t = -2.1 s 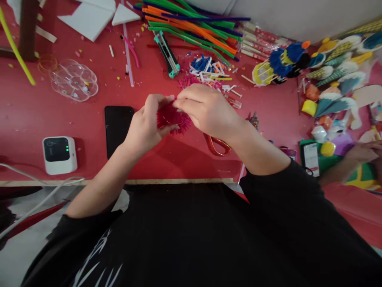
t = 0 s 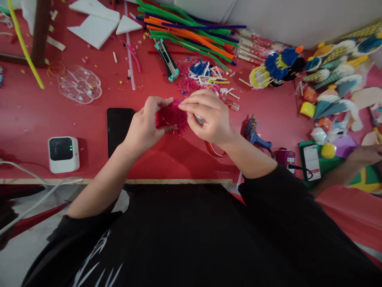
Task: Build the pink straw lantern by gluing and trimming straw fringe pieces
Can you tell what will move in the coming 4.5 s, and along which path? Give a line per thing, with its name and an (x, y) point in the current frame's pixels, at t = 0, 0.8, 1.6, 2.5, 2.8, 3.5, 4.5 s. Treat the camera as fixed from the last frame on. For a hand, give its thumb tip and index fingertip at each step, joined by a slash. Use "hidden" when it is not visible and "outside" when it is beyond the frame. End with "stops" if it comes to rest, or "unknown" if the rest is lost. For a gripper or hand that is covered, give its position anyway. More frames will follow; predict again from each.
pink fringed straw lantern: (172, 117) (171, 116) (170, 118) (172, 116) (175, 118) (150, 84) (255, 83)
left hand: (179, 127)/(168, 107) (178, 128)/(168, 105) (169, 134)/(149, 103) (184, 138)/(170, 118) (185, 141)/(172, 121) (167, 113)/(161, 111) (134, 128)/(99, 105)
right hand: (188, 113)/(175, 111) (186, 113)/(170, 110) (182, 128)/(188, 109) (194, 83)/(184, 81) (183, 91)/(180, 93) (221, 164)/(214, 163) (252, 98)/(253, 104)

